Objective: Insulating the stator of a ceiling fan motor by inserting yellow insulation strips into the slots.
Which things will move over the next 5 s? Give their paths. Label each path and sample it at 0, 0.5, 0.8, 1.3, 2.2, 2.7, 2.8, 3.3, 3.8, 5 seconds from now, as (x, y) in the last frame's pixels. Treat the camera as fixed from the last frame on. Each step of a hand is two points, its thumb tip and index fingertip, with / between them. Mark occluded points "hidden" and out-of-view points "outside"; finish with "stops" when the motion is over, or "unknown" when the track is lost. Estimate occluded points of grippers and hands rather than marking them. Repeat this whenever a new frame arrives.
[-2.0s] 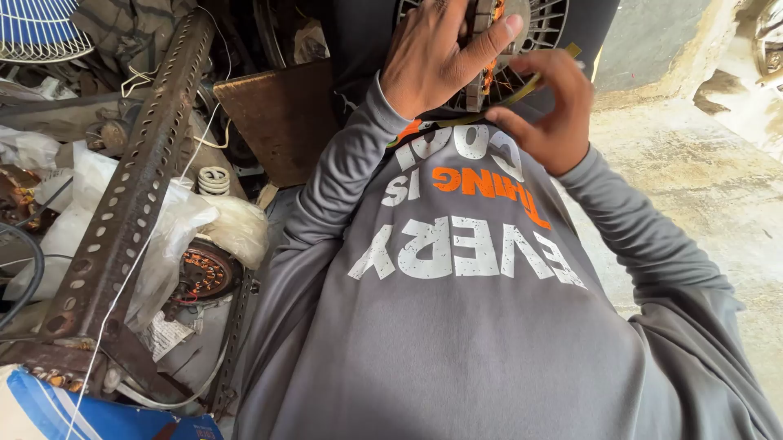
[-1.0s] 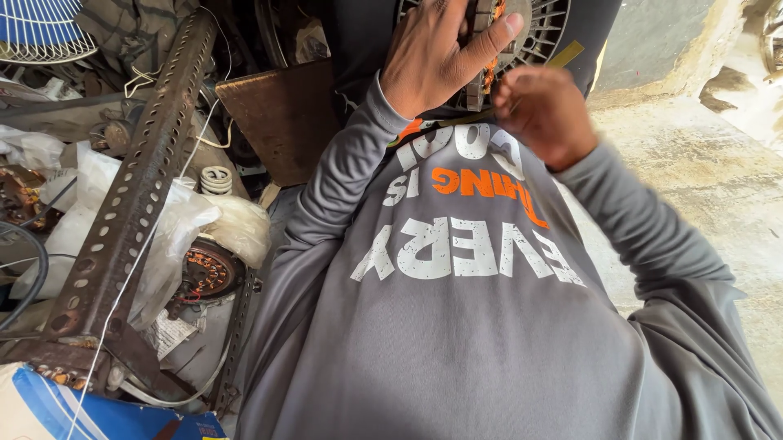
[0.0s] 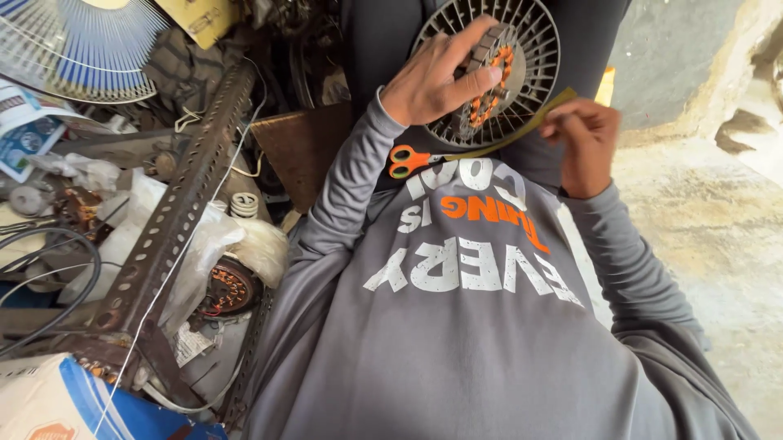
fan stator with copper windings and shaft: (485, 81) (488, 96) (483, 87) (443, 78) (470, 72) (470, 72) (470, 72) (475, 65) (470, 64) (470, 70)
orange-handled scissors: (416, 160) hidden hidden hidden (442, 179) (533, 173) (533, 166) (597, 118) (504, 147) (548, 67)
left hand: (496, 73)/(498, 32) (508, 151)/(508, 141) (508, 144)/(517, 125) (509, 128)/(511, 131) (453, 196)/(454, 175) (548, 179)/(537, 161) (544, 173)/(538, 153) (475, 95)/(498, 82) (477, 86)/(486, 76) (492, 144)/(480, 29)
right hand: (563, 115)/(551, 121) (602, 87)/(603, 73) (656, 38)/(659, 40) (573, 138)/(574, 128) (651, 126)/(654, 129) (546, 204)/(553, 175) (527, 188)/(551, 169) (607, 124)/(585, 109) (498, 178)/(493, 151) (544, 94)/(561, 94)

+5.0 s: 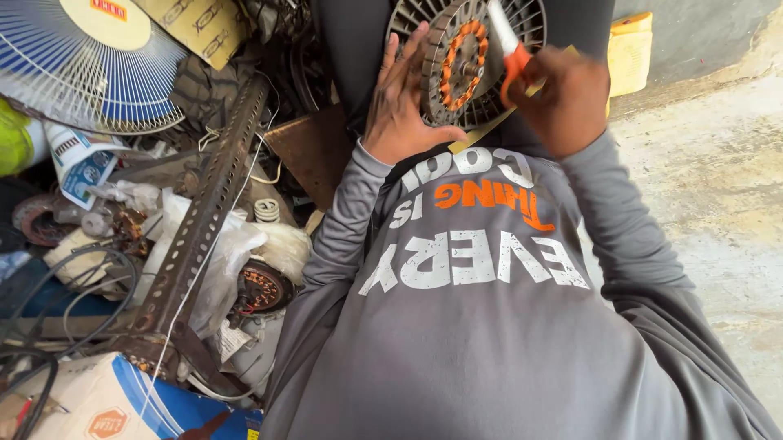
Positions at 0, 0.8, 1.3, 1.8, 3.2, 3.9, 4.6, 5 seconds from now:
fan stator with copper windings and shaft: (458, 64) (461, 71) (469, 70) (476, 80) (513, 142) (511, 153) (443, 134) (432, 158)
orange-handled scissors: (515, 59) (504, 104) stops
left hand: (471, 141)/(436, 38) (471, 121)/(451, 59) (468, 122)/(439, 58) (473, 138)/(448, 70) (507, 210)/(476, 188) (514, 214)/(500, 198) (460, 187)/(454, 175) (431, 178)/(420, 169)
right hand: (519, 85)/(535, 83) (538, 58)/(532, 44) outside unknown

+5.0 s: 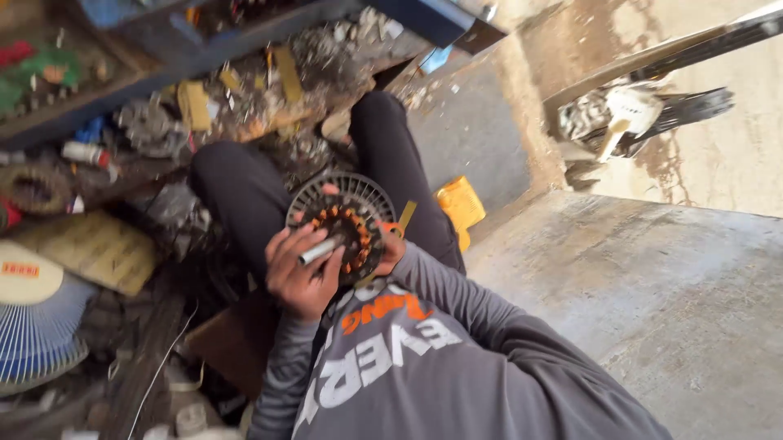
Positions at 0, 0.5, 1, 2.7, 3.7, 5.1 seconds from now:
fan stator with copper windings and shaft: (341, 240) (344, 210) (336, 186) (322, 156) (319, 165) (318, 175)
orange-handled scissors: (389, 229) (383, 214) (376, 199) hidden hidden hidden
left hand: (338, 241)/(327, 235) (344, 223)/(338, 208) (353, 197)/(342, 179) (297, 170)/(290, 164) (290, 187)/(280, 173) (287, 189)/(283, 184)
right hand: (384, 238)/(333, 209) (393, 201)/(354, 161) (377, 225)/(377, 189) (361, 59)/(381, 40) (326, 176)/(317, 153) (327, 134)/(322, 151)

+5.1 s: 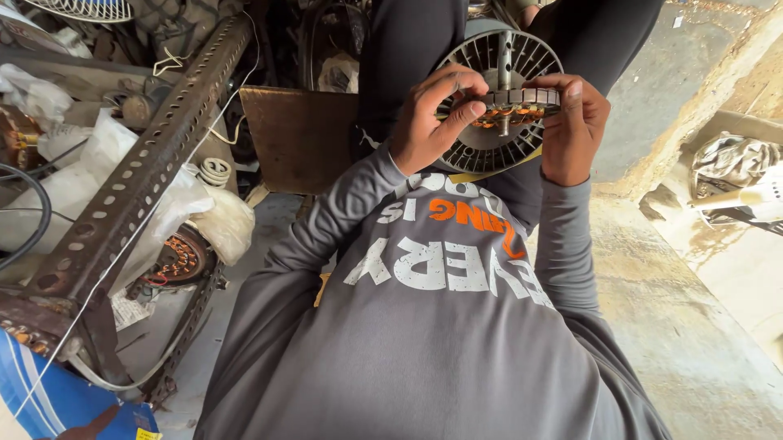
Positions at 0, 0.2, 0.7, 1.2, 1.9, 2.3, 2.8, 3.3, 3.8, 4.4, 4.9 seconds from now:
fan stator with copper windings and shaft: (509, 104) (505, 106) (500, 106) (495, 104) (501, 102) (512, 106) (520, 105) (477, 93) stops
left hand: (484, 105)/(480, 90) (484, 106)/(483, 94) (489, 108)/(483, 92) (489, 107)/(487, 81) (494, 102)/(478, 88) (513, 106)/(509, 91) (526, 107)/(526, 80) (409, 122)/(405, 100) outside outside outside
right hand: (578, 81)/(540, 82) (573, 84)/(536, 87) (568, 90)/(536, 92) (529, 103)/(534, 91) (529, 99)/(533, 92) (551, 105)/(549, 94) (572, 103)/(565, 79) (537, 83)/(530, 62) (579, 126)/(570, 93) outside outside

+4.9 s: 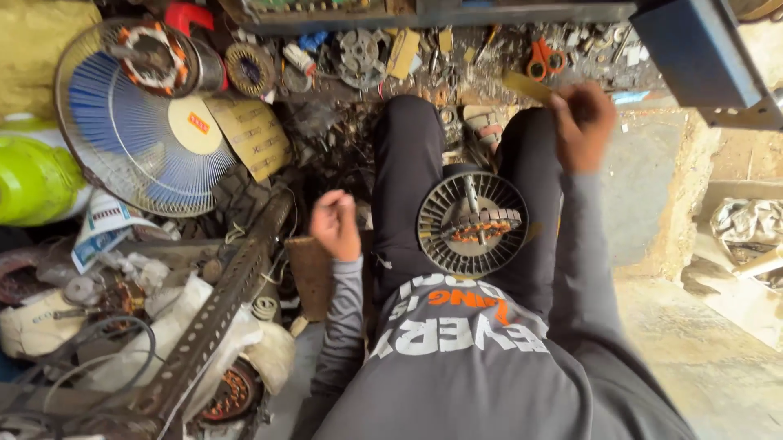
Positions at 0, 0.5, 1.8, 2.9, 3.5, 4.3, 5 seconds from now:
fan stator with copper windings and shaft: (481, 226) (480, 226) (475, 214) (486, 245) (488, 257) (478, 227) (478, 227)
short wide yellow insulation strip: (530, 88) (541, 218) (544, 179) (525, 312) (522, 323) (516, 303) (521, 273)
left hand: (346, 199)/(340, 193) (489, 239)/(482, 214) (474, 207)/(471, 184) (506, 281)/(504, 252) (512, 317)/(499, 309) (495, 284)/(490, 285) (496, 267)/(493, 263)
right hand: (554, 97)/(563, 99) (562, 213)/(561, 201) (550, 166)/(550, 147) (517, 289)/(527, 272) (515, 295)/(522, 284) (511, 288)/(518, 275) (500, 275)/(513, 255)

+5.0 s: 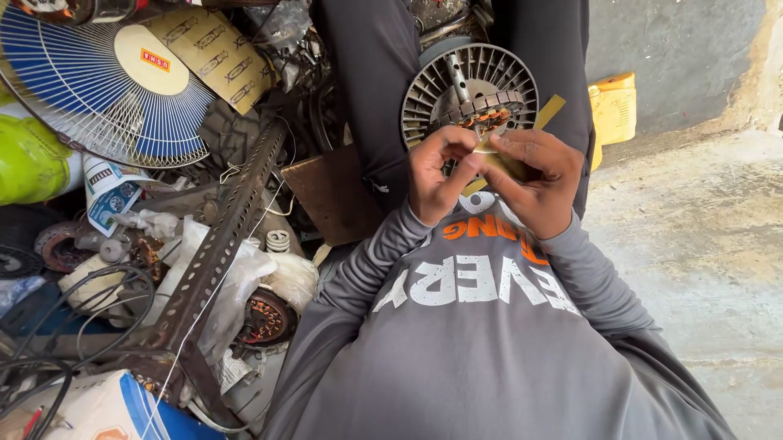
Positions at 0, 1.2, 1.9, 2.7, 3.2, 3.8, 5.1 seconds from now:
fan stator with copper windings and shaft: (477, 114) (471, 120) (471, 113) (469, 112) (470, 112) (470, 125) (495, 205)
short wide yellow insulation strip: (499, 156) (503, 140) (492, 132) (493, 137) (493, 138) (498, 155) (529, 238)
left hand: (477, 156)/(475, 152) (456, 136)/(455, 120) (450, 134)/(451, 113) (447, 134)/(447, 115) (446, 137)/(446, 118) (450, 146)/(453, 126) (489, 254)/(497, 236)
right hand: (484, 165)/(496, 138) (488, 127)/(502, 114) (480, 124)/(488, 120) (479, 127)/(486, 121) (477, 132)/(485, 124) (482, 142)/(492, 139) (535, 238)/(546, 216)

